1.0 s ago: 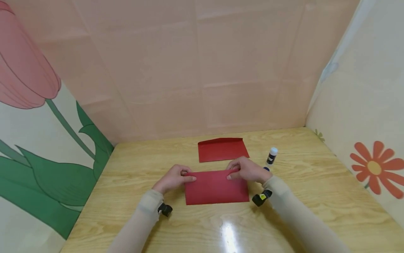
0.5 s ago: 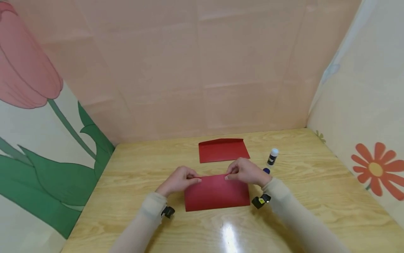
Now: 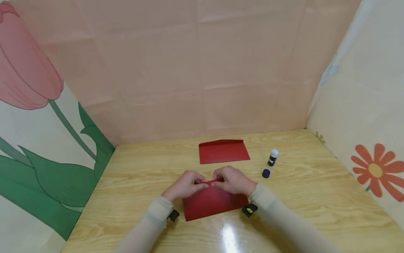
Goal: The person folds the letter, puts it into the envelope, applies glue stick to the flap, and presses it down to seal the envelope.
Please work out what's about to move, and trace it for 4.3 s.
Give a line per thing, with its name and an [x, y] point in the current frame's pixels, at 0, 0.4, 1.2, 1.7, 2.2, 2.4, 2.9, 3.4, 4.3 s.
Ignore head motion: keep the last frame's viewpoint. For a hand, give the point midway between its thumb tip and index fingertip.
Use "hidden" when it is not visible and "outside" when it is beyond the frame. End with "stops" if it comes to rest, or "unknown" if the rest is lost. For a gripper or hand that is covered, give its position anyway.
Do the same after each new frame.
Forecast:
red envelope: [215, 200] [215, 200] [216, 180] [214, 178] [214, 180] [214, 181] [215, 184] stops
left hand: [215, 189] [216, 190] [202, 173] [200, 170] [198, 170] [194, 170] [195, 176] [204, 184] [214, 193]
right hand: [220, 186] [221, 188] [240, 168] [238, 164] [239, 164] [243, 165] [243, 170] [240, 172] [228, 181]

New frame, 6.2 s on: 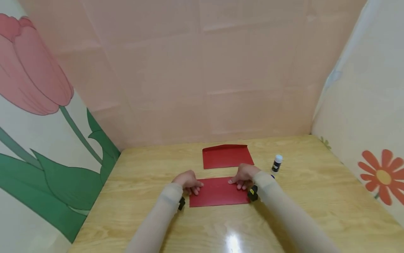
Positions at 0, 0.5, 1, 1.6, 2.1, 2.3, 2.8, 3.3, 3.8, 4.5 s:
red envelope: [219, 192] [219, 191] [219, 192] [218, 193] [219, 192] [219, 191] [219, 191] [220, 192] [219, 191] [208, 187]
left hand: [209, 190] [206, 189] [216, 187] [218, 189] [215, 189] [209, 190] [203, 189] [204, 176] [212, 182] [209, 190]
right hand: [239, 185] [245, 182] [231, 184] [228, 186] [241, 184] [246, 183] [246, 183] [245, 177] [246, 172] [243, 148]

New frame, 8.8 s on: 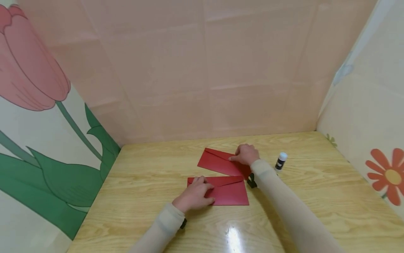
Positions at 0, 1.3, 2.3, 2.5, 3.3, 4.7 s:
red envelope: [225, 162] [222, 154] [223, 187] stops
left hand: [222, 194] [228, 196] [216, 196] [216, 192] [221, 193] [213, 194]
right hand: [240, 158] [238, 145] [233, 174] [233, 174] [242, 181] [250, 176]

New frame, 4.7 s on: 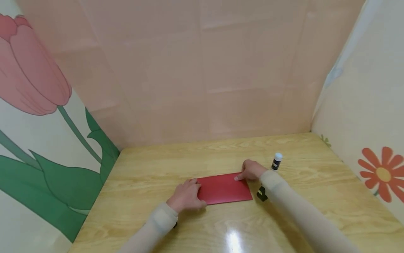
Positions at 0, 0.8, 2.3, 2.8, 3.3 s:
red envelope: [220, 189] [220, 189] [220, 189] [221, 189] [232, 165]
left hand: [212, 194] [224, 197] [210, 186] [209, 189] [205, 184]
right hand: [247, 176] [231, 184] [243, 175] [241, 182] [252, 146]

